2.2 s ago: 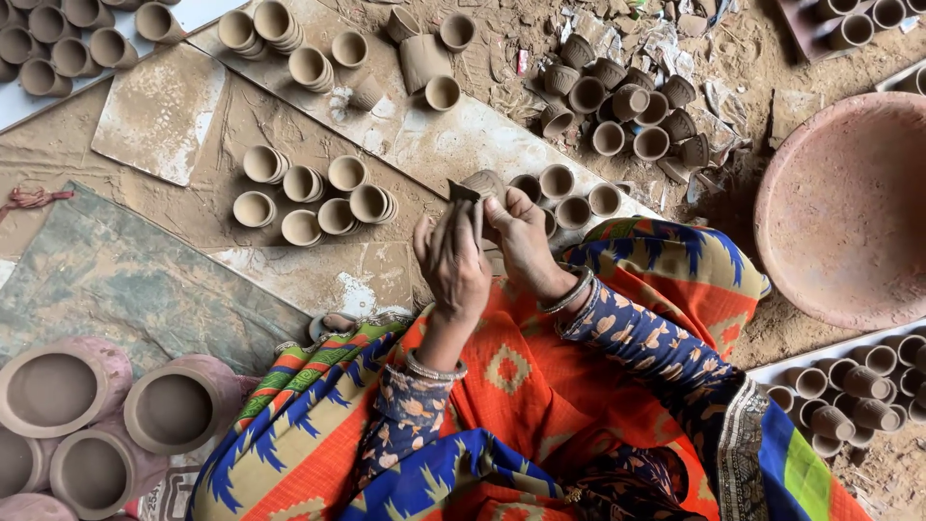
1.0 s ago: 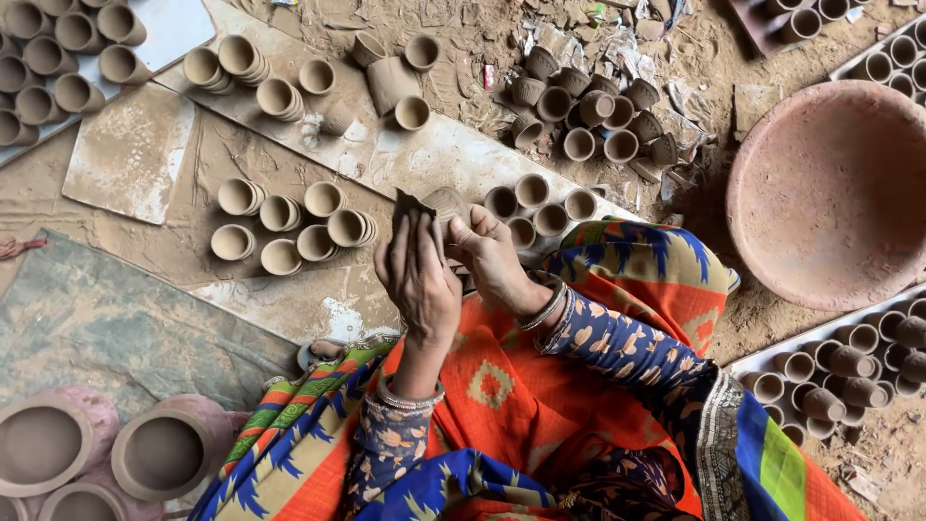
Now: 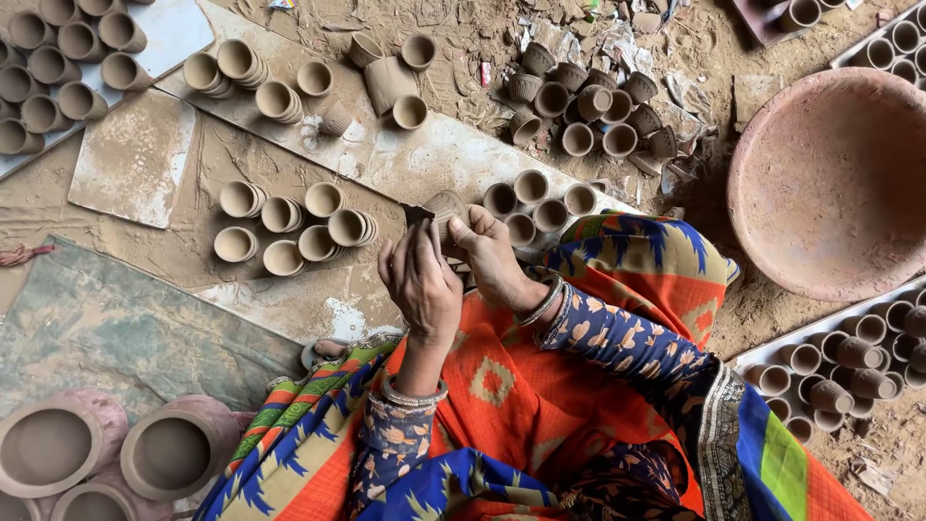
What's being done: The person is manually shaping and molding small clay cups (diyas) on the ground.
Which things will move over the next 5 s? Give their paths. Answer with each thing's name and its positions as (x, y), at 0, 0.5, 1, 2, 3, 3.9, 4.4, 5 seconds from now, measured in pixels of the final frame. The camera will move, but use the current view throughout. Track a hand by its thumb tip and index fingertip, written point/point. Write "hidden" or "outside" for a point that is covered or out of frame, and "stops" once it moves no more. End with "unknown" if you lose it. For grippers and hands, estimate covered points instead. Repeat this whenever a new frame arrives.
dusty piece of sandpaper: (418, 220) (430, 224) (415, 220) (427, 218) (430, 222) (417, 222) (446, 225) (436, 222)
left hand: (437, 239)/(423, 217) (447, 246)/(435, 224) (435, 237)/(421, 217) (444, 240)/(435, 221) (449, 247)/(441, 223) (430, 238)/(422, 215) (460, 245)/(453, 223) (448, 235)/(442, 214)

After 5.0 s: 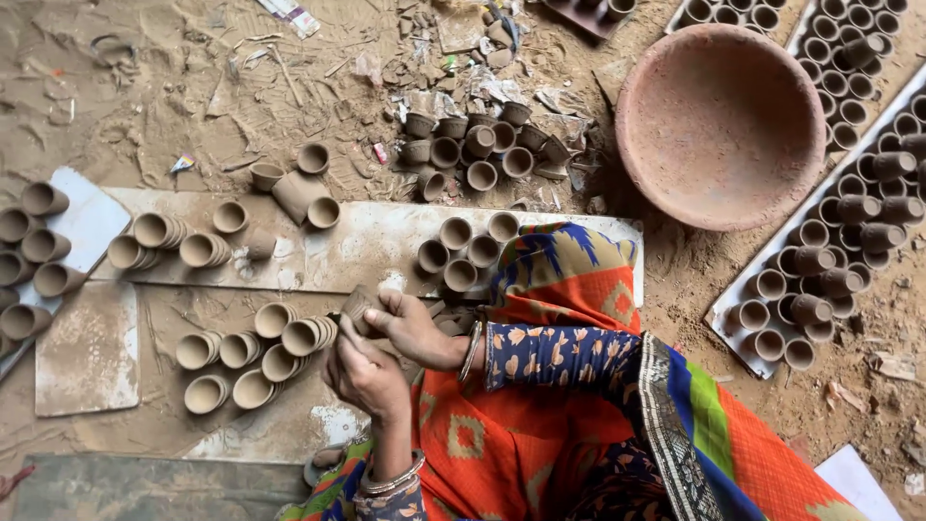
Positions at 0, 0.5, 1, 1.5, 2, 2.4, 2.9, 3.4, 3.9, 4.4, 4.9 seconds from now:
small ribbed clay cup: (362, 307) (358, 305) (353, 315) (331, 313) (345, 305) (341, 308) (356, 302) (342, 309) (355, 301) (359, 296) (363, 298)
dusty piece of sandpaper: (340, 324) (331, 332) (321, 336) (281, 366) (297, 348) (312, 362) (332, 374) (268, 363) (313, 361) (325, 364) (326, 362)
left hand: (355, 331)/(343, 316) (351, 341)/(333, 331) (334, 348)/(322, 332) (293, 383)/(271, 364) (332, 353)/(308, 339) (356, 339)/(332, 326) (375, 336)/(349, 328) (291, 367)/(266, 353) (361, 333)/(335, 319) stops
right hand: (367, 314)/(360, 313) (365, 303)/(359, 306) (361, 308)/(352, 312) (350, 302)/(330, 301) (357, 298)/(336, 300) (352, 301)/(336, 310) (366, 292)/(354, 301) (353, 290)/(334, 295) (363, 293)/(345, 300) (373, 290)/(357, 296) (368, 292)/(355, 299)

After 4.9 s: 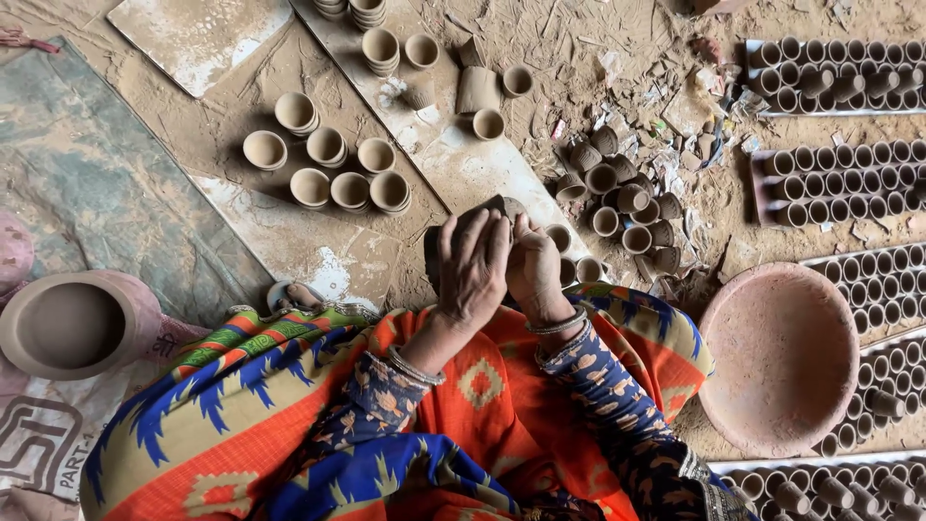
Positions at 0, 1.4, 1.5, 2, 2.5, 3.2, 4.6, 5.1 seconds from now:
dusty piece of sandpaper: (456, 230) (447, 245) (447, 245) (455, 194) (459, 221) (463, 236) (461, 234) (462, 220)
left hand: (504, 244)/(502, 217) (502, 246)/(500, 224) (504, 246)/(500, 226) (459, 216)/(463, 187) (509, 243)/(505, 218) (508, 247)/(503, 225) (516, 245)/(512, 218) (508, 235)/(505, 210)
right hand: (519, 215)/(505, 210) (526, 211)/(507, 206) (530, 212)/(510, 207) (543, 204)/(514, 193) (528, 214)/(512, 206) (531, 211)/(515, 210) (535, 209)/(514, 203) (528, 211)/(512, 209)

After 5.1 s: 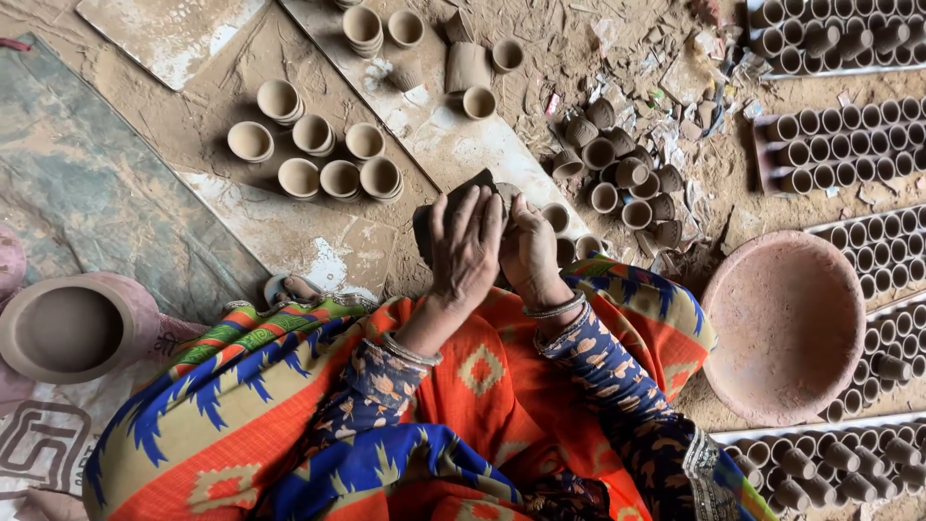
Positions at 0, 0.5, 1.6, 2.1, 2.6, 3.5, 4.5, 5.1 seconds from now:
small ribbed clay cup: (506, 203) (505, 202) (512, 202) (524, 215) (498, 192) (499, 210) (479, 217) (472, 214)
dusty piece of sandpaper: (451, 208) (450, 216) (422, 193) (430, 197) (454, 206) (441, 192) (452, 191) (432, 188)
left hand: (500, 221)/(496, 195) (499, 221)/(493, 200) (420, 192)/(423, 172) (426, 197)/(432, 178) (453, 205)/(460, 180) (498, 229)/(486, 182) (465, 206)/(458, 174) (421, 185)/(449, 161)
right hand: (520, 194)/(503, 193) (524, 197)/(506, 197) (548, 185)/(514, 181) (553, 185)/(516, 190) (541, 182)/(510, 171) (496, 234)/(491, 219) (473, 249)/(472, 233) (485, 245)/(479, 230)

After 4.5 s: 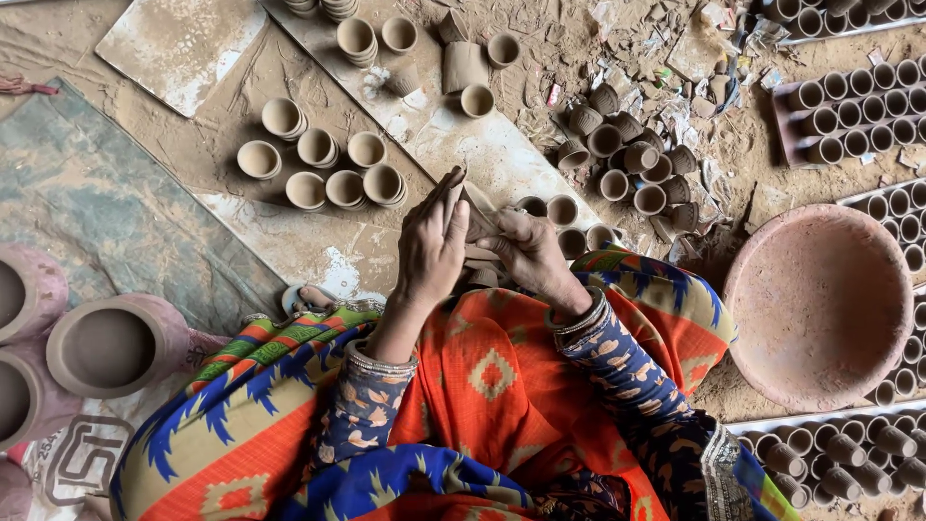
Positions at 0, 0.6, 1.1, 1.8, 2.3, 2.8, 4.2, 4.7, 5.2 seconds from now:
dusty piece of sandpaper: (453, 191) (428, 191) (432, 208) (446, 216) (427, 196) (435, 199) (436, 201) (423, 203) (454, 201)
left hand: (466, 204)/(457, 173) (416, 188)/(445, 162) (485, 221)/(473, 183) (495, 233)/(482, 199) (422, 197)/(438, 168) (480, 211)/(459, 158) (409, 192)/(432, 147) (391, 189)/(417, 157) (429, 187)/(466, 157)
right hand: (478, 246)/(476, 230) (488, 241)/(482, 228) (496, 228)/(488, 211) (492, 226)/(491, 199) (499, 234)/(494, 215) (488, 234)/(481, 214) (510, 207)/(491, 194) (505, 207)/(490, 193) (508, 224)/(496, 207)

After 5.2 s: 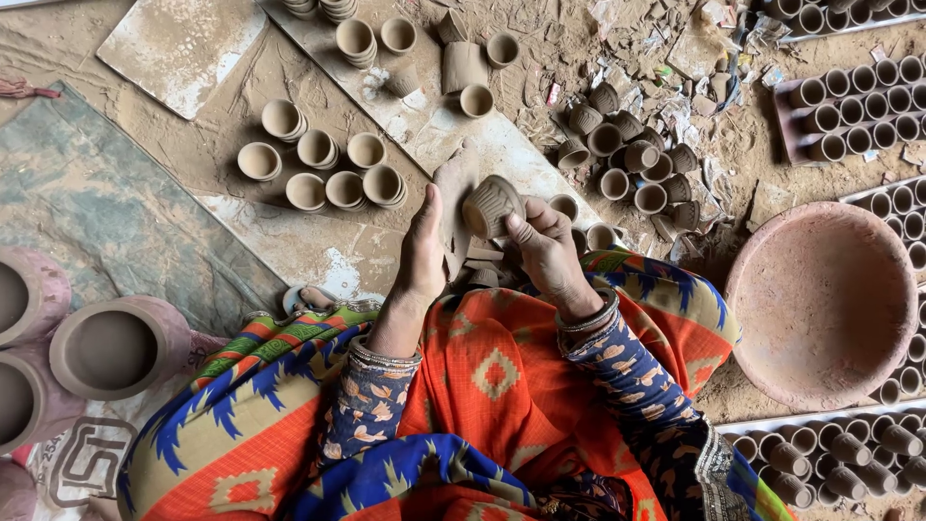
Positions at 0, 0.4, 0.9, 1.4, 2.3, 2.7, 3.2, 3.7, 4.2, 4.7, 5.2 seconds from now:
small ribbed clay cup: (492, 207) (549, 177) (568, 188) (543, 206) (514, 208) (509, 206) (506, 220) (508, 220) (487, 239) (489, 234) (509, 206)
dusty piece of sandpaper: (454, 200) (464, 104) (387, 106) (306, 108) (456, 199) (468, 181) (465, 207) (477, 222) (450, 200) (453, 209) (443, 196)
left hand: (429, 186)/(466, 156) (393, 141)/(422, 100) (136, 189)/(182, 141) (239, 60)/(290, 44) (424, 178)/(459, 153) (454, 192)/(474, 144) (504, 231)/(480, 177) (501, 236)/(479, 186) (459, 204)/(458, 162) (474, 214)/(459, 169) (417, 184)/(440, 152)
right hand: (508, 223)/(497, 206) (540, 196)/(539, 176) (484, 204)/(475, 195) (544, 222)/(544, 199) (516, 230)/(513, 212) (513, 235)/(509, 214) (503, 238)/(498, 226) (500, 243)/(497, 234) (477, 268)/(475, 259) (488, 256)/(484, 258) (517, 237)/(515, 221)

